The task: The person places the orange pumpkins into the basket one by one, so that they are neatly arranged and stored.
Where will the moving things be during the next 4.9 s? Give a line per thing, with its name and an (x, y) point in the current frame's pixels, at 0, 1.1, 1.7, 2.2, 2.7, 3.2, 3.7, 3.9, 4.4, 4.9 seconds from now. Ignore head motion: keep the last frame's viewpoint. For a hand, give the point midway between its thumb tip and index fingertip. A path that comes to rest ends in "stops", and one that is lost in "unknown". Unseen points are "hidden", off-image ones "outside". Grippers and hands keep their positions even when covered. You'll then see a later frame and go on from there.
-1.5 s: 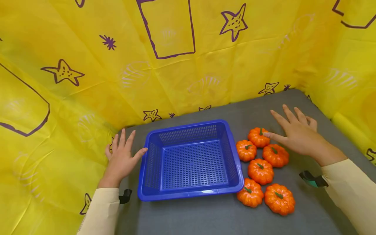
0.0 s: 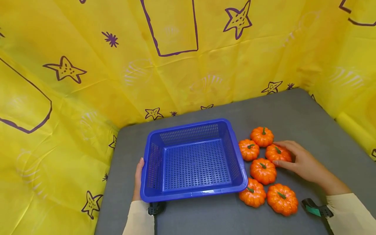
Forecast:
small orange pumpkin: (278, 155) (271, 146) (254, 145) (238, 145) (218, 146) (202, 147) (189, 147) (184, 145) (175, 146) (164, 146)
right hand: (275, 155) (268, 148) (251, 146) (234, 146) (212, 149) (195, 150) (182, 148) (176, 147) (167, 147) (158, 147)

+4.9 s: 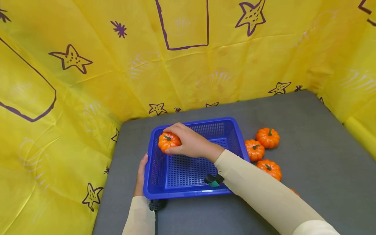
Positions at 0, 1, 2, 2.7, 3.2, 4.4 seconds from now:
small orange pumpkin: (169, 142) (171, 147) (172, 150) stops
right hand: (162, 143) (164, 147) (165, 147) (165, 136) (169, 135) (197, 129)

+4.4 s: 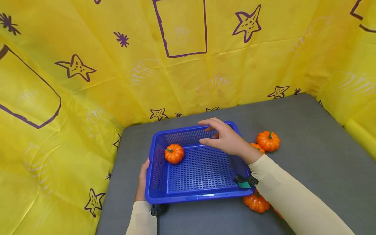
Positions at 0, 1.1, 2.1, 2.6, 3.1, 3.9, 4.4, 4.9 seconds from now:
small orange pumpkin: (268, 142) (268, 142) (268, 142) (268, 142) (268, 140) (270, 139) (269, 135) (261, 127)
right hand: (197, 133) (226, 125) (262, 122) (267, 130) (264, 137) (267, 136) (268, 131) (261, 124)

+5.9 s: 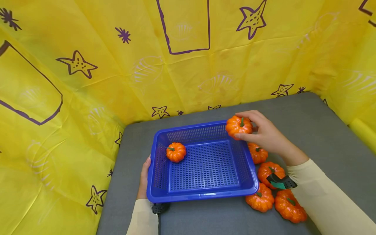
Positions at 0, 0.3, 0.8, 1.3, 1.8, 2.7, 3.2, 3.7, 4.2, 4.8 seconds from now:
small orange pumpkin: (239, 127) (229, 130) (214, 140) (198, 150) (187, 161) (172, 173) (168, 178) (167, 183) (168, 183) (172, 184)
right hand: (235, 126) (225, 129) (207, 141) (191, 152) (179, 163) (164, 176) (160, 180) (159, 185) (161, 185) (165, 186)

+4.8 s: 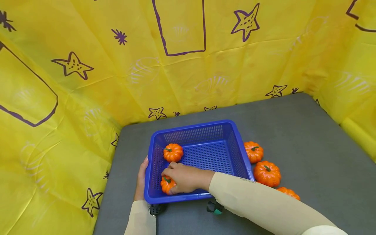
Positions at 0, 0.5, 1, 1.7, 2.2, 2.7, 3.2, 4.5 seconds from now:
right hand: (162, 187) (163, 187) (162, 183) (164, 172) (171, 162) (182, 151) (199, 138) (239, 127)

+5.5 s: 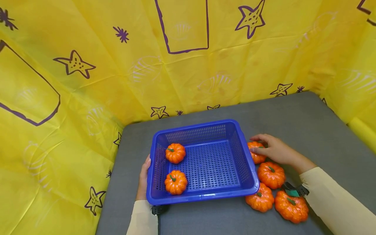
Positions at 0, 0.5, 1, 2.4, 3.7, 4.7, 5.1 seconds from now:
small orange pumpkin: (256, 152) (258, 148) (259, 145) (253, 133) (220, 136) (193, 143) (191, 146)
right hand: (249, 146) (252, 143) (256, 137) (250, 125) (215, 130) (186, 138) (184, 142)

